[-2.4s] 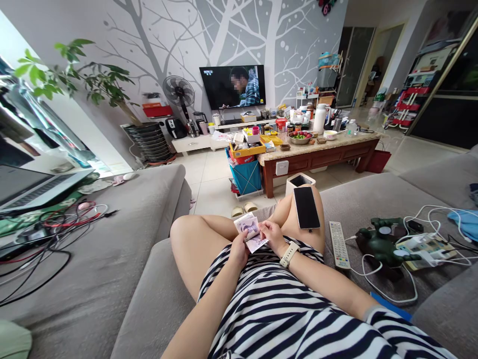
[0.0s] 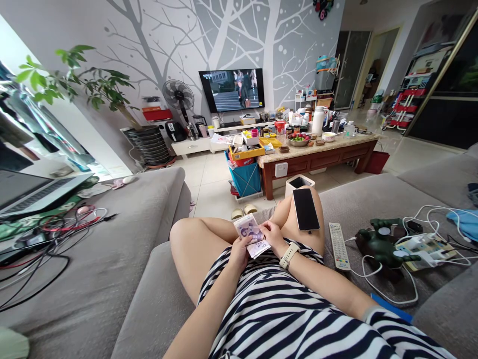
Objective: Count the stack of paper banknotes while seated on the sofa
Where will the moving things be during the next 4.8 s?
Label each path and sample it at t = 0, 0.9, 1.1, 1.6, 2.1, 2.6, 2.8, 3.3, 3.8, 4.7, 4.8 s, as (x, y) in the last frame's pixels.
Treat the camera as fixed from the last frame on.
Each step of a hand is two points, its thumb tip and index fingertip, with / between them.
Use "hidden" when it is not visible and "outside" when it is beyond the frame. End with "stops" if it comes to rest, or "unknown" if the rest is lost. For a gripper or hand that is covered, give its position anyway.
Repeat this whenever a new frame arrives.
left hand: (253, 237)/(252, 232) (246, 230)/(250, 227) (246, 231)/(251, 227) (246, 231)/(252, 229) (251, 234)/(252, 231) (253, 236)/(251, 232) (253, 235)/(251, 232) (245, 230)/(250, 227) (245, 231)/(250, 227) (251, 234)/(251, 231) (252, 235)/(252, 232)

